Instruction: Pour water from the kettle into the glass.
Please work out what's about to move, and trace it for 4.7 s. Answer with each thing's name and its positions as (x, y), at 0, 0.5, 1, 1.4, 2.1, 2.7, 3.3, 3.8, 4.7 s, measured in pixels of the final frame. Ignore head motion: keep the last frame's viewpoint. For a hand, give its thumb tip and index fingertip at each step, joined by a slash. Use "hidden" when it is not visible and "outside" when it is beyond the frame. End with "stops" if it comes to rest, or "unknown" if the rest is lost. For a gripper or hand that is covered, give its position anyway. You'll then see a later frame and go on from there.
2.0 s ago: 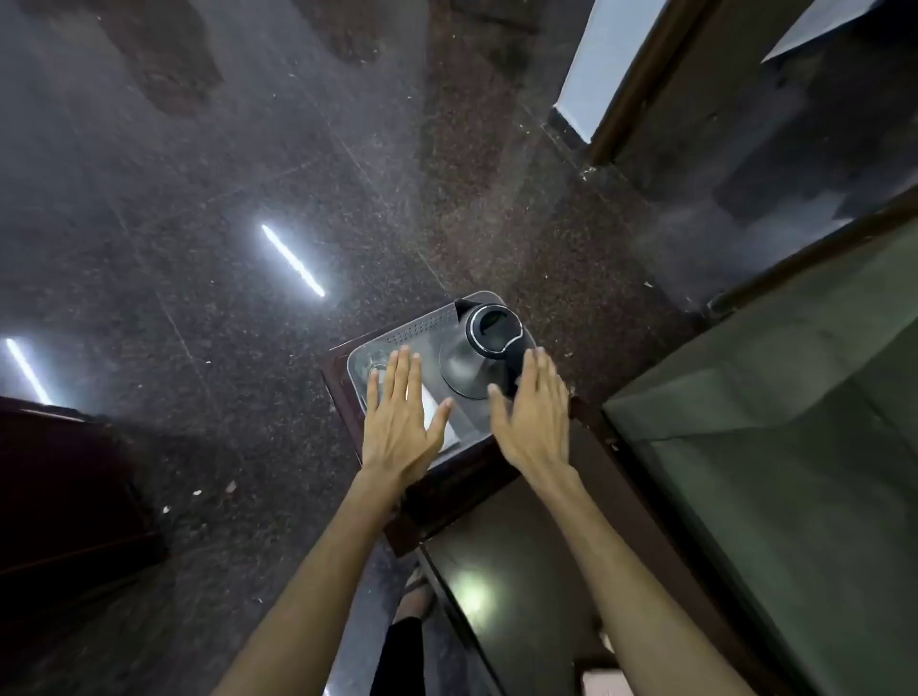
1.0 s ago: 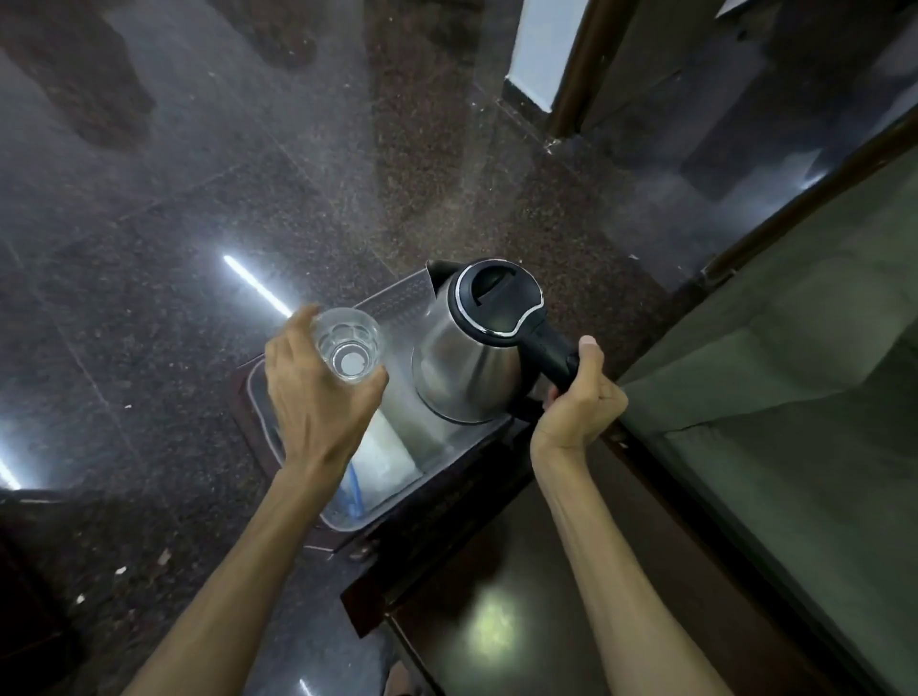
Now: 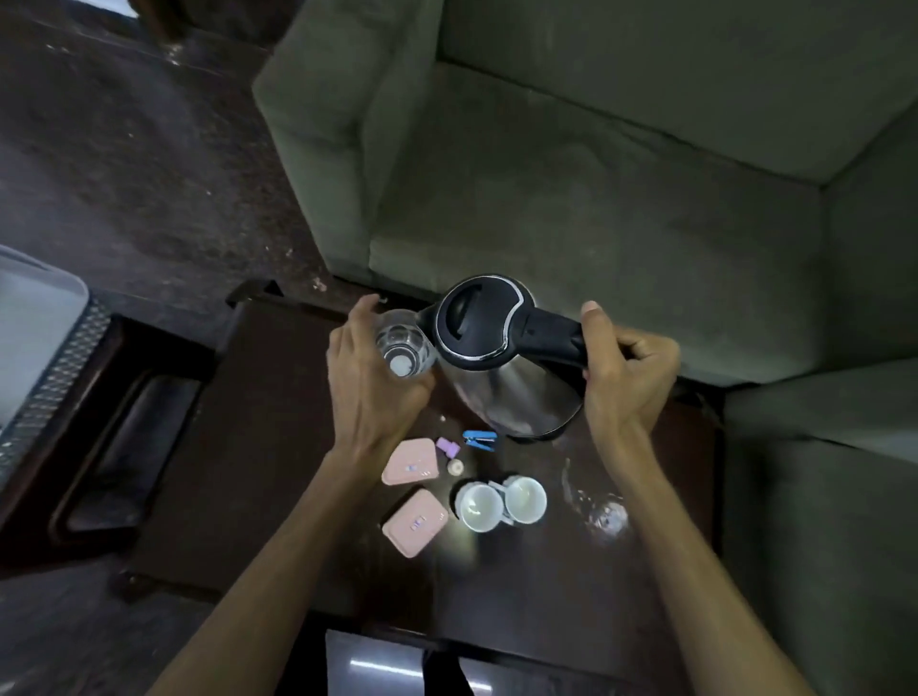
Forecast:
steel electric kettle: (502, 359) (595, 406) (581, 419) (567, 415) (559, 401) (555, 392) (549, 385) (548, 385) (558, 382)
clear drinking glass: (403, 346) (473, 388) (474, 404) (472, 407) (463, 398) (456, 394) (452, 392) (450, 388) (449, 365)
left hand: (427, 366)/(374, 300) (497, 412)/(457, 342) (495, 434)/(461, 361) (490, 437)/(457, 364) (480, 426)/(447, 357) (475, 420)/(442, 353) (472, 417)/(437, 350) (466, 420)/(436, 347) (465, 390)/(429, 315)
right hand: (592, 301)/(586, 373) (632, 330)/(666, 393) (596, 345)/(634, 401) (572, 343)/(629, 391) (552, 338)/(614, 383) (542, 331)/(603, 376) (533, 323)/(592, 367) (527, 324)/(595, 366) (637, 313)/(659, 381)

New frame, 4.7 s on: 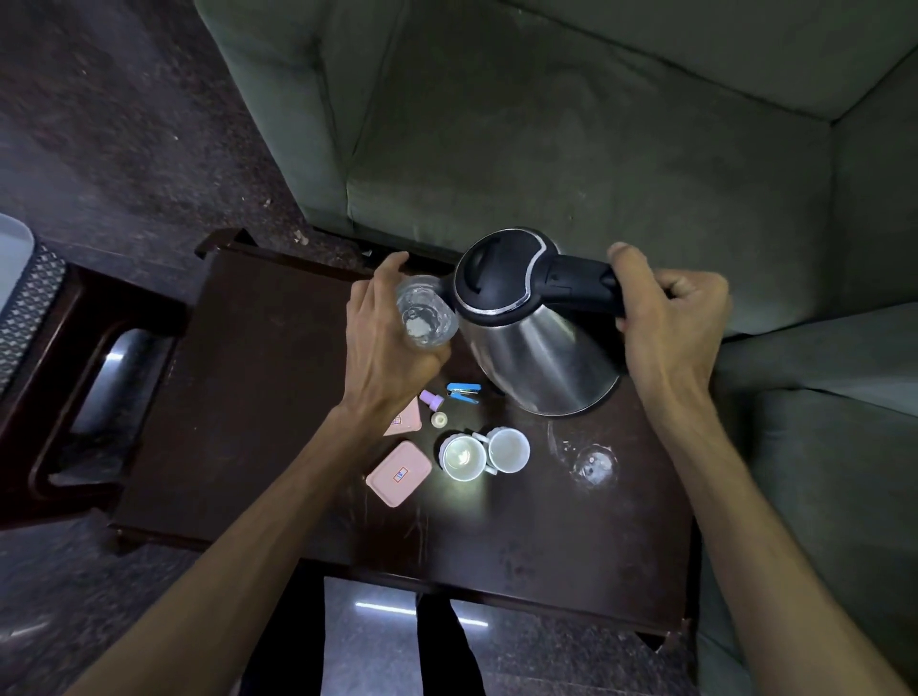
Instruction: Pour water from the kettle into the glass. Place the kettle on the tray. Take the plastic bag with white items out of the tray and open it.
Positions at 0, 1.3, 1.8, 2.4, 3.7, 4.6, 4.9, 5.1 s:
steel electric kettle: (531, 321) (508, 312) (326, 275) outside outside stops
clear drinking glass: (423, 311) (459, 355) stops
zip plastic bag of tissues: hidden hidden outside outside outside (353, 422) (368, 425) (380, 425)
left hand: (441, 338)/(400, 257) (434, 369)/(425, 315) (155, 259)/(194, 242) outside outside (343, 490)/(343, 472) (402, 496)/(388, 480) (394, 470)/(387, 478)
right hand: (618, 244)/(640, 321) (611, 261)/(606, 334) (317, 191)/(335, 275) outside outside (385, 419)/(377, 416) (396, 424)/(393, 410) (425, 384)/(427, 410)

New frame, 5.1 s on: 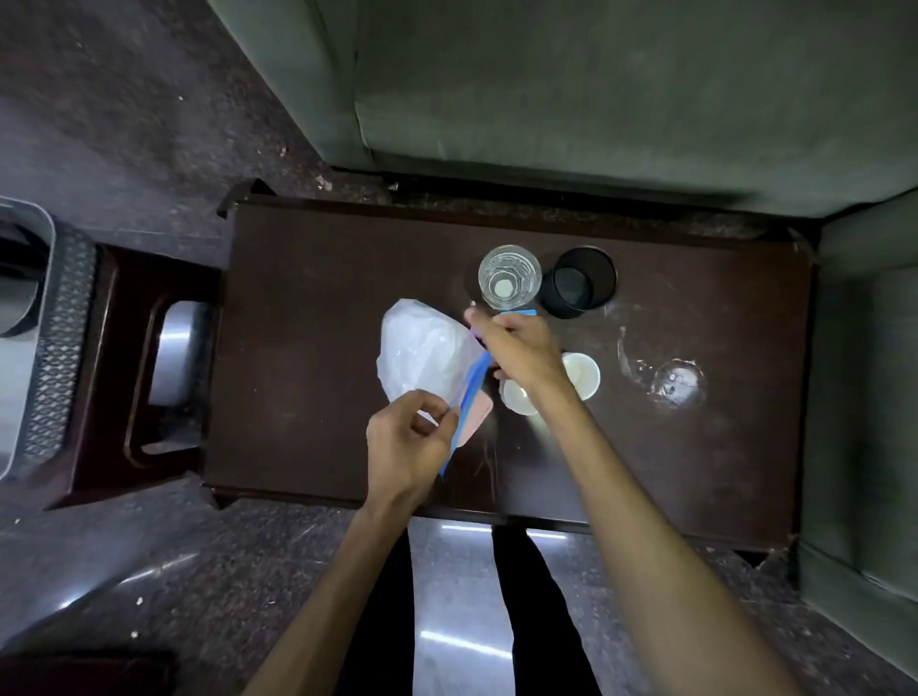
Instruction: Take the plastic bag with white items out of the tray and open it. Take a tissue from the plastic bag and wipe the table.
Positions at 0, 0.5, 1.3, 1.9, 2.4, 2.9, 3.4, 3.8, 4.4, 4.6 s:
zip plastic bag of tissues: (429, 366) (428, 350) (458, 370) (405, 378) (374, 363) (362, 366) (366, 352) stops
white tissue wad: hidden hidden hidden hidden (429, 369) (416, 368) (444, 349) (528, 338) (584, 269) (589, 266)
left hand: (452, 411)/(445, 420) (441, 378)/(442, 377) (390, 377)/(387, 370) (331, 377)/(341, 371) (321, 369)/(311, 352) (307, 368)/(302, 358) (300, 337)/(300, 335) (457, 329)/(459, 307) (569, 309)/(572, 287) (566, 310)/(568, 287)
right hand: (472, 316)/(479, 343) (457, 387)/(470, 383) (471, 385)/(485, 367) (444, 369)/(456, 374) (448, 378)/(423, 376) (416, 361)/(415, 369) (436, 358)/(442, 330) (544, 348)/(539, 315) (590, 278)/(588, 242) (589, 258)/(600, 237)

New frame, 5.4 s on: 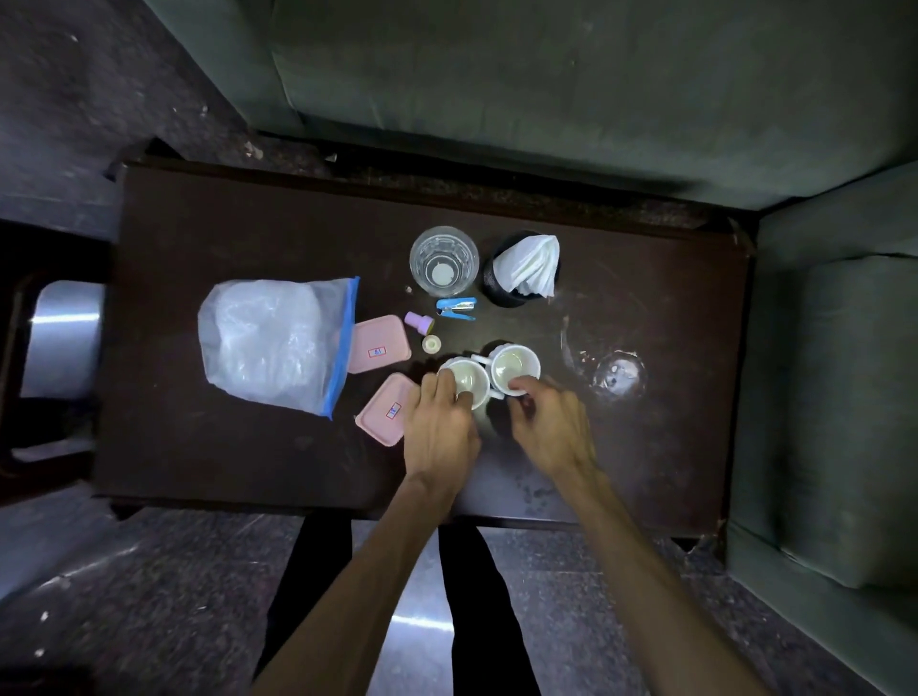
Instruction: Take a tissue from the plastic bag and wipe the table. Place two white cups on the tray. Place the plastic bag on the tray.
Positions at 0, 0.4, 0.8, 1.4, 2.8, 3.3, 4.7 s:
zip plastic bag of tissues: (278, 344) (278, 344) (278, 344) (278, 344) (269, 347) (114, 285) outside
white cup: (466, 382) (440, 351) (157, 300) outside outside stops
white cup: (515, 369) (498, 324) (217, 238) outside outside stops
left hand: (463, 433)/(463, 415) (439, 397)/(440, 390) (141, 336)/(147, 333) outside (266, 324)/(280, 268) (48, 292)/(73, 288) outside
right hand: (517, 402)/(510, 383) (500, 361)/(493, 350) (224, 287)/(218, 271) outside (291, 377)/(292, 371) (188, 329)/(259, 296) outside

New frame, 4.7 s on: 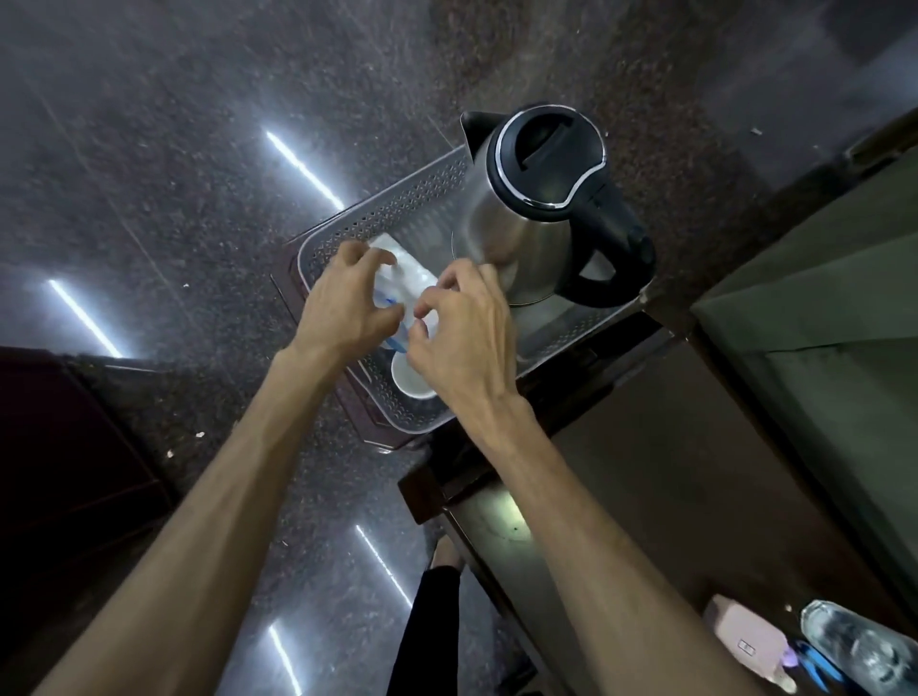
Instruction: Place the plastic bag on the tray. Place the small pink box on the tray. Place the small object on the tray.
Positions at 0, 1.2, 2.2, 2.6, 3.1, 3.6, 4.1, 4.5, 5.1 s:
zip plastic bag of tissues: (402, 287) (380, 306) stops
small pink box: (747, 636) (747, 636) (738, 624) (667, 471) (424, 279) (362, 260) (373, 269) (369, 278) (369, 278)
small pink box: outside outside (703, 674) (664, 528) (449, 337) (406, 293) (415, 304) (405, 299) (405, 299)
left hand: (395, 311)/(389, 269) (636, 455)/(645, 436) (720, 648)/(725, 600) (662, 515)/(656, 452) (423, 328)/(394, 264) (371, 295)/(325, 254) (389, 326)/(370, 278) (580, 431)/(586, 403) outside/(806, 664)
right hand: (423, 317)/(422, 312) (653, 451)/(643, 432) outside/(741, 684) (662, 587)/(711, 531) (412, 378)/(485, 325) (370, 317)/(433, 274) (433, 332)/(466, 304) (600, 412)/(609, 390) outside/(837, 685)

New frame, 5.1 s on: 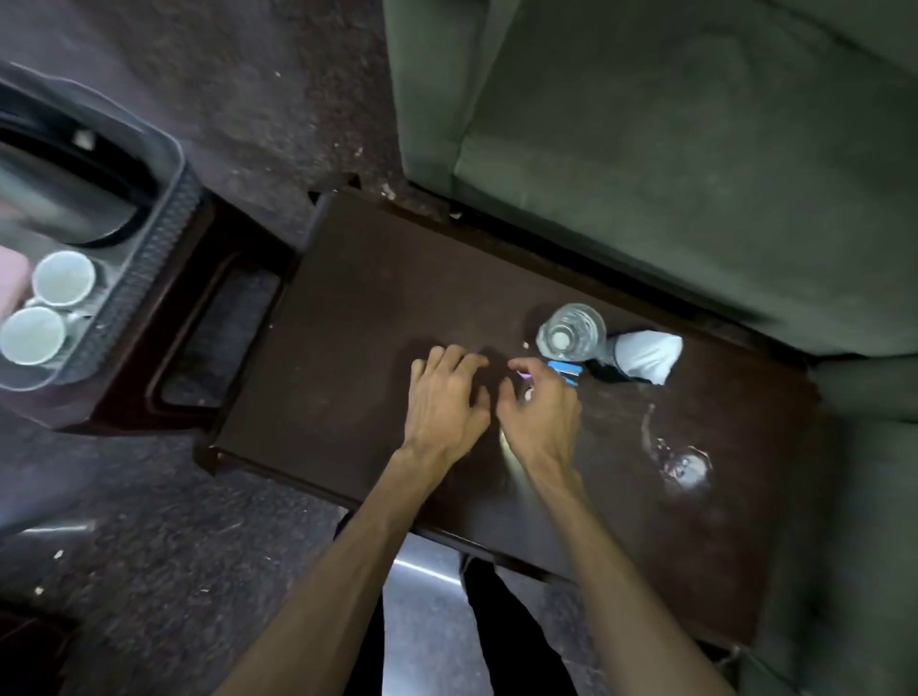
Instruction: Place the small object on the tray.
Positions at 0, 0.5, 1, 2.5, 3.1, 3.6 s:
small purple bottle: (525, 375) (534, 376) (467, 364) outside hidden hidden
small cream bottle: (528, 393) (528, 393) (488, 375) (63, 251) stops
small blue stapler: (565, 372) (565, 372) (565, 372) (565, 372) (565, 372) (515, 388)
left hand: (479, 388)/(482, 364) (526, 384)/(538, 360) (466, 371)/(467, 359) (196, 288)/(194, 281) (507, 394)/(508, 379) (474, 394)/(477, 384)
right hand: (507, 382)/(508, 363) (545, 401)/(554, 383) (481, 371)/(482, 367) (216, 282)/(213, 272) (560, 391)/(582, 375) (502, 395)/(519, 390)

